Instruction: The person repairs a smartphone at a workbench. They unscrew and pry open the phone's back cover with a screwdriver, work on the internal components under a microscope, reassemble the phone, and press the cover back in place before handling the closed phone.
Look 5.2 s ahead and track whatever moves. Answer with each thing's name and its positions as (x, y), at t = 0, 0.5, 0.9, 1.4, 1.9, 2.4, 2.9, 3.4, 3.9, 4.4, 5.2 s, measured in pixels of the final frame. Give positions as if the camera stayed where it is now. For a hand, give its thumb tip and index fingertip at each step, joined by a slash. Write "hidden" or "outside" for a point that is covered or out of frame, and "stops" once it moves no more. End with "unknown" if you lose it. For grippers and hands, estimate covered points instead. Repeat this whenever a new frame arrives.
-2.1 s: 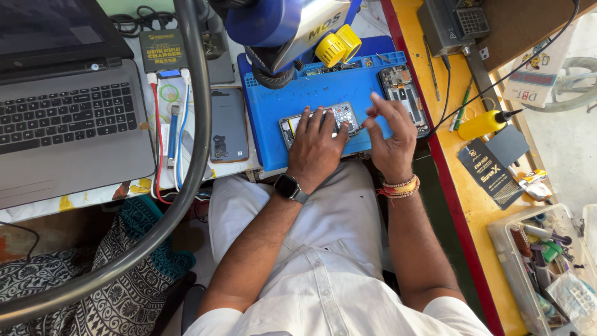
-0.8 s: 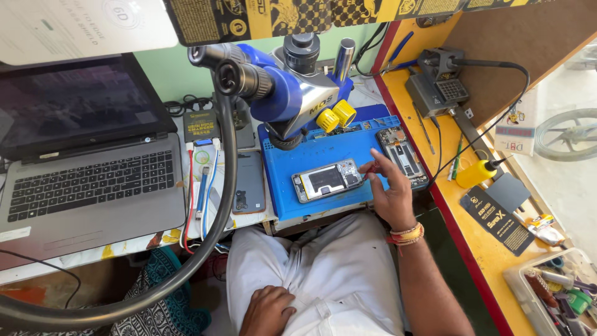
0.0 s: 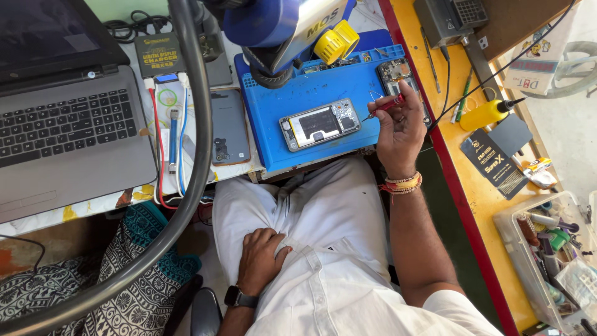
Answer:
red precision screwdriver: (384, 106) (406, 100) (347, 81) (353, 88) stops
left hand: (289, 249)/(283, 236) (292, 243)/(284, 233) (291, 241)/(284, 231) (291, 241)/(284, 233) (291, 240)/(284, 231) stops
right hand: (381, 109)/(402, 83) (397, 98)/(432, 74) (347, 90)/(352, 79) (372, 95)/(376, 88) (374, 90)/(374, 83) (368, 109)/(369, 104) (367, 110)/(366, 106) stops

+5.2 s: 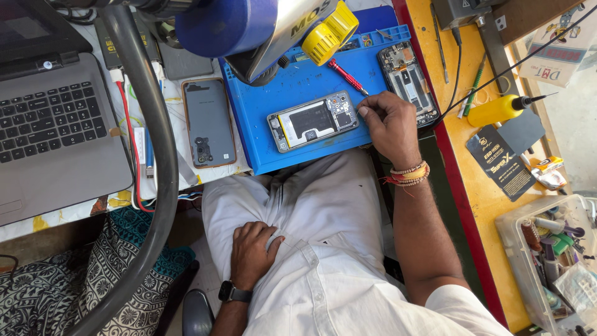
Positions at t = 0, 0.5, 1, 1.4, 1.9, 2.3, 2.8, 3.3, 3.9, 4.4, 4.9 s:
tiny phone component: hidden hidden hidden hidden hidden hidden hidden hidden (342, 111) (341, 120) (344, 124)
left hand: (283, 239)/(275, 230) (282, 240)/(275, 231) (330, 179)/(324, 177) (354, 127)/(357, 114) (356, 124)/(364, 100) (363, 121)/(369, 97) (368, 121)/(378, 105) (356, 115)/(355, 93) (340, 115)/(320, 95) (333, 123)/(314, 101) (335, 125)/(317, 105)
right hand: (363, 108)/(363, 105) (363, 108)/(363, 104) (363, 109)/(365, 105) (364, 111)/(367, 106) (368, 111)/(370, 107) (378, 109)/(381, 106) (393, 116)/(396, 114) (392, 115)/(394, 113) (388, 112)/(378, 107) (351, 125)/(353, 120) (351, 128)/(356, 125)

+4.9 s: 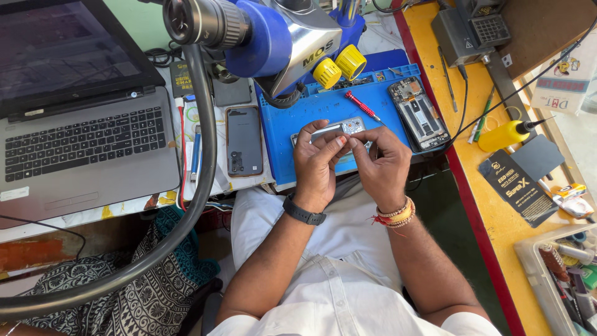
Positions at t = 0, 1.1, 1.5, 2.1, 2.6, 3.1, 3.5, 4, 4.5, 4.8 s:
tiny phone component: (347, 137) (301, 138) (287, 141) hidden hidden hidden hidden hidden hidden hidden
left hand: (340, 138)/(326, 123) (299, 140)/(302, 134) (282, 145)/(287, 145) (271, 151)/(277, 152) (264, 154)/(270, 155) (267, 153)/(273, 155) (267, 153)/(274, 155) (264, 156)/(270, 158) (264, 157)/(269, 158) (271, 155)/(274, 156)
right hand: (352, 140)/(356, 137) (338, 106)/(341, 107) (315, 80)/(318, 77) (286, 71)/(286, 68) (290, 70)/(297, 58) (316, 46)/(320, 45) (314, 39)/(317, 31) (316, 33)/(321, 19) (320, 36)/(321, 27) (328, 41)/(329, 42)

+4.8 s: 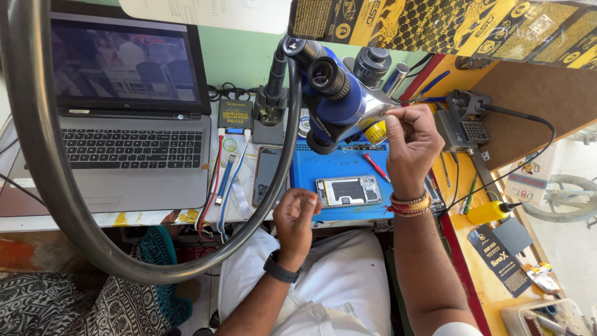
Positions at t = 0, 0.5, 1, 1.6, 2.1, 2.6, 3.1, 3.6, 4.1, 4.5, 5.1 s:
tiny phone component: hidden hidden (348, 162) (349, 165) (348, 165) (348, 165) (346, 167) (346, 166) (343, 149) (346, 144) (342, 144)
left hand: (314, 195)/(315, 197) (350, 166)/(349, 154) (346, 166)/(343, 156) (345, 170)/(340, 164) (344, 169)/(341, 163) (344, 169)/(341, 164) (342, 168)/(340, 165) (338, 168)/(340, 164) (335, 155)/(337, 147) (335, 156)/(338, 147) (333, 155)/(334, 144)
right hand: (390, 115)/(390, 116) (371, 139)/(371, 141) (357, 167)/(349, 161) (356, 169)/(349, 167) (356, 168)/(348, 167) (355, 168)/(348, 167) (354, 170)/(347, 167) (356, 168)/(354, 164) (356, 156)/(364, 154) (352, 145)/(359, 140) (348, 147)/(359, 141)

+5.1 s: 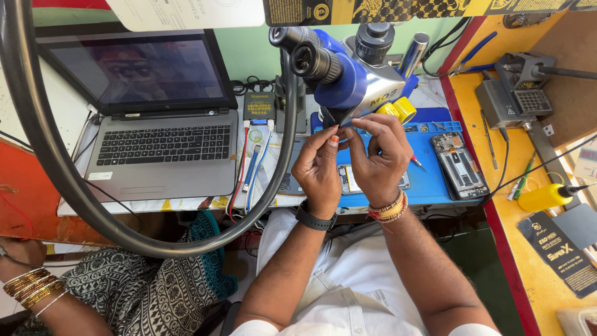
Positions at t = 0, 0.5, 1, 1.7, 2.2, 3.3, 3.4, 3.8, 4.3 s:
left hand: (335, 138)/(336, 127) (328, 159)/(328, 153) (300, 180)/(300, 174) (288, 185)/(289, 181) (288, 188)/(290, 184) (306, 199)/(312, 199) (307, 199)/(312, 199) (306, 201)/(311, 200) (311, 206)/(315, 206)
right hand: (349, 129)/(358, 121) (346, 149)/(360, 146) (330, 131)/(347, 127) (332, 127)/(346, 125) (334, 126)/(348, 125) (337, 128)/(354, 127) (338, 126)/(353, 127) (342, 122)/(353, 123) (338, 119)/(349, 118)

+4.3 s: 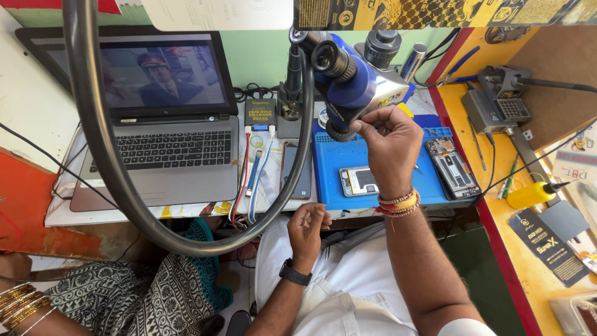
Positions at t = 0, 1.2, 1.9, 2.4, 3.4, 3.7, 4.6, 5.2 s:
smartphone with its back cover removed: (372, 180) (372, 180) (372, 180) (372, 180) (372, 180) (377, 181) (392, 169) (378, 164)
red precision screwdriver: (411, 158) (411, 158) (411, 158) (411, 158) (451, 148) (445, 156) (474, 176) (478, 188)
left hand: (321, 209)/(324, 209) (357, 134)/(332, 92) (330, 202)/(323, 183) (341, 233)/(334, 211) (383, 199)/(379, 164) (387, 198)/(383, 163) (400, 167)/(392, 166) (394, 182)/(388, 140)
right hand: (354, 121)/(365, 120) (356, 120)/(363, 121) (426, 152)/(425, 143) (410, 146)/(411, 137) (438, 163)/(446, 156) (430, 169)/(445, 160) (455, 185)/(474, 173) (460, 198)/(479, 186)

